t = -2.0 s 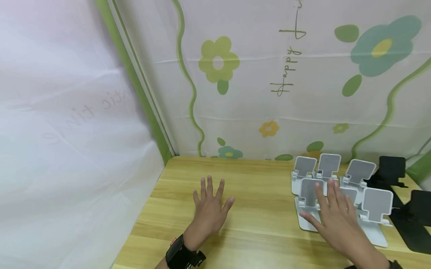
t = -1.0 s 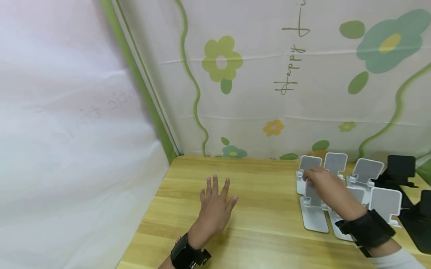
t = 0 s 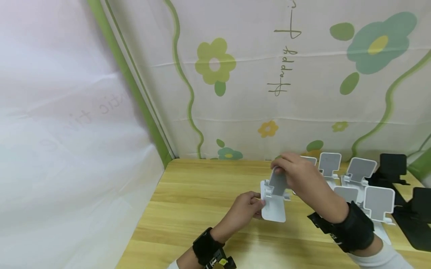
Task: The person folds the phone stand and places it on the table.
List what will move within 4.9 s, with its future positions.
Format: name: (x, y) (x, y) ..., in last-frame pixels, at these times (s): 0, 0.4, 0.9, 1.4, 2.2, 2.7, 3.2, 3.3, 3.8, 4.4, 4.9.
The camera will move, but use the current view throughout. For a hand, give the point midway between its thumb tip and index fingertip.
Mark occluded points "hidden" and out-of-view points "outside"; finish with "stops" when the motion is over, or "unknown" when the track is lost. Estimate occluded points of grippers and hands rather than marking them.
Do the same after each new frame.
white folding phone stand: (275, 195) (272, 195) (264, 186) (268, 185) (268, 187) (269, 188) (266, 189) (266, 189) (264, 189) (257, 191) (252, 187)
left hand: (266, 201) (268, 204) (260, 198) (263, 198) (265, 200) (266, 201) (263, 201) (263, 200) (261, 199) (259, 194) (255, 189)
right hand: (275, 171) (271, 172) (268, 165) (268, 174) (269, 174) (268, 172) (265, 163) (264, 166) (266, 168) (259, 177) (256, 185)

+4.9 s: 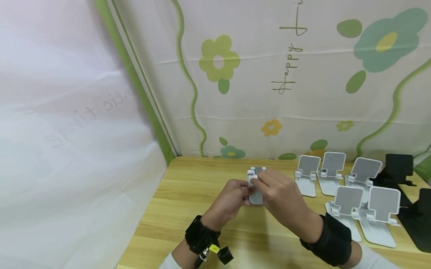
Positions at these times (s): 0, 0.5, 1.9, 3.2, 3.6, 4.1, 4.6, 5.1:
white folding phone stand: (255, 185) (256, 180) (258, 182) (260, 183) (260, 184) (259, 185) (256, 180) (250, 178)
right hand: (260, 184) (252, 192) (265, 179) (267, 181) (267, 184) (268, 186) (261, 188) (265, 186)

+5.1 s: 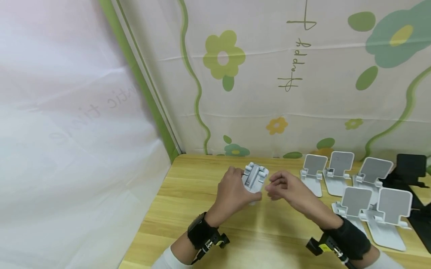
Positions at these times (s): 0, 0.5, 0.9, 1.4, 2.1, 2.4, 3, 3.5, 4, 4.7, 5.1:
white folding phone stand: (255, 178) (202, 165) (187, 166) (186, 171) (187, 170) (190, 171) (185, 172) stops
white folding phone stand: (352, 212) (352, 212) (348, 214) (350, 213) (345, 206) (348, 203) (305, 183) (293, 188) (287, 184) (277, 176) (278, 176)
left hand: (254, 186) (202, 173) (185, 172) (184, 179) (186, 179) (187, 169) (261, 184) (284, 202) (279, 204) (273, 196) (274, 195)
right hand: (270, 185) (333, 191) (353, 197) (353, 198) (354, 194) (350, 187) (319, 170) (299, 169) (291, 166) (283, 170) (282, 170)

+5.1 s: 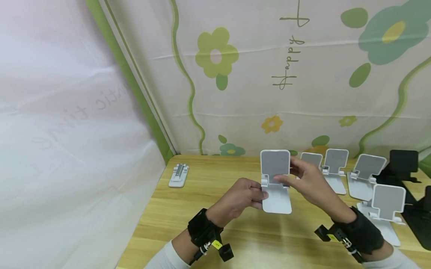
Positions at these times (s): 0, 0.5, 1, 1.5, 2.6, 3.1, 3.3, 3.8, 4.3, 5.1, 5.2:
white folding phone stand: (275, 182) (275, 184) (276, 186) (277, 187) (272, 188) (265, 185) (263, 183) (261, 181) (257, 179) (261, 179) (261, 180)
left hand: (271, 195) (269, 198) (270, 199) (271, 198) (265, 196) (262, 189) (259, 187) (257, 187) (254, 185) stops
right hand: (278, 170) (278, 174) (278, 173) (280, 172) (278, 171) (270, 182) (266, 184) (262, 193) (259, 195) (269, 178) (269, 179)

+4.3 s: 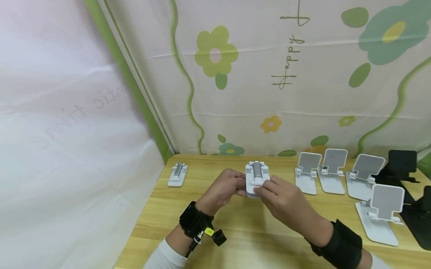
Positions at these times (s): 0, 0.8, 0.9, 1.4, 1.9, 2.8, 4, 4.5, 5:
white folding phone stand: (257, 179) (260, 180) (260, 180) (261, 181) (261, 184) (261, 177) (197, 172) stops
white folding phone stand: (383, 214) (383, 214) (383, 214) (383, 214) (383, 214) (383, 214) hidden (379, 214) (349, 208)
left hand: (253, 185) (254, 185) (253, 184) (257, 181) (257, 184) (264, 187) (199, 182) (198, 184) (202, 178)
right hand: (258, 195) (268, 178) (268, 179) (268, 180) (269, 185) (267, 187) unknown

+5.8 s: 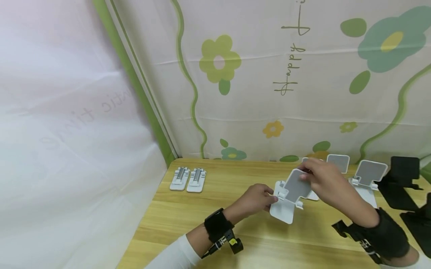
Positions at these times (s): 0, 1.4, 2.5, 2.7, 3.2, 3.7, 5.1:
white folding phone stand: (289, 197) (282, 185) (276, 190) (274, 188) (266, 181) (261, 177) (265, 181)
left hand: (277, 199) (275, 197) (272, 199) (270, 197) (266, 186) (261, 183) (260, 181)
right hand: (302, 175) (286, 175) (284, 172) (283, 172) (277, 181) (267, 191) (277, 182)

